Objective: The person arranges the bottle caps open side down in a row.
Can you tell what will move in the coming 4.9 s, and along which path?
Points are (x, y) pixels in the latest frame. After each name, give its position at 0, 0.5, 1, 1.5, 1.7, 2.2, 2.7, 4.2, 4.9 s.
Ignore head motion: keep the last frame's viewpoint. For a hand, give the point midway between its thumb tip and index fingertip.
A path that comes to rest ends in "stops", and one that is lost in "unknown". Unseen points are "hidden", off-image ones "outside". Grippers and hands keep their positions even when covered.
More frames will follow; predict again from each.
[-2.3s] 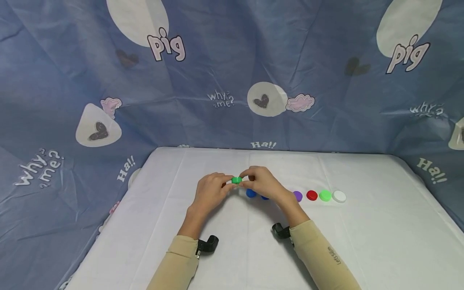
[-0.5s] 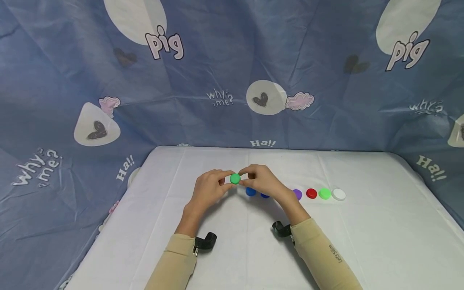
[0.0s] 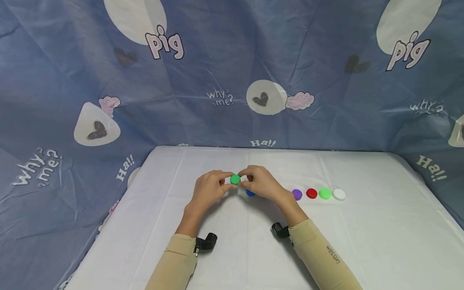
dark green bottle cap: (235, 180) (236, 181) (238, 183) (238, 187) (238, 188) stops
left hand: (231, 181) (231, 183) (232, 187) (232, 189) (232, 190) (231, 191) (228, 188) (214, 184) (215, 182)
right hand: (232, 182) (233, 182) (237, 185) (237, 188) (237, 191) (236, 191) (234, 188) (219, 184) (219, 184)

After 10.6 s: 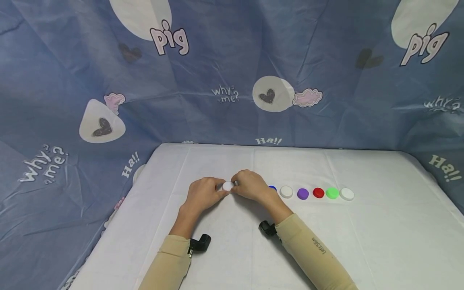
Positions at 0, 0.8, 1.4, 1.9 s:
left hand: (222, 186) (222, 186) (221, 180) (220, 177)
right hand: (227, 186) (226, 184) (230, 176) (244, 172)

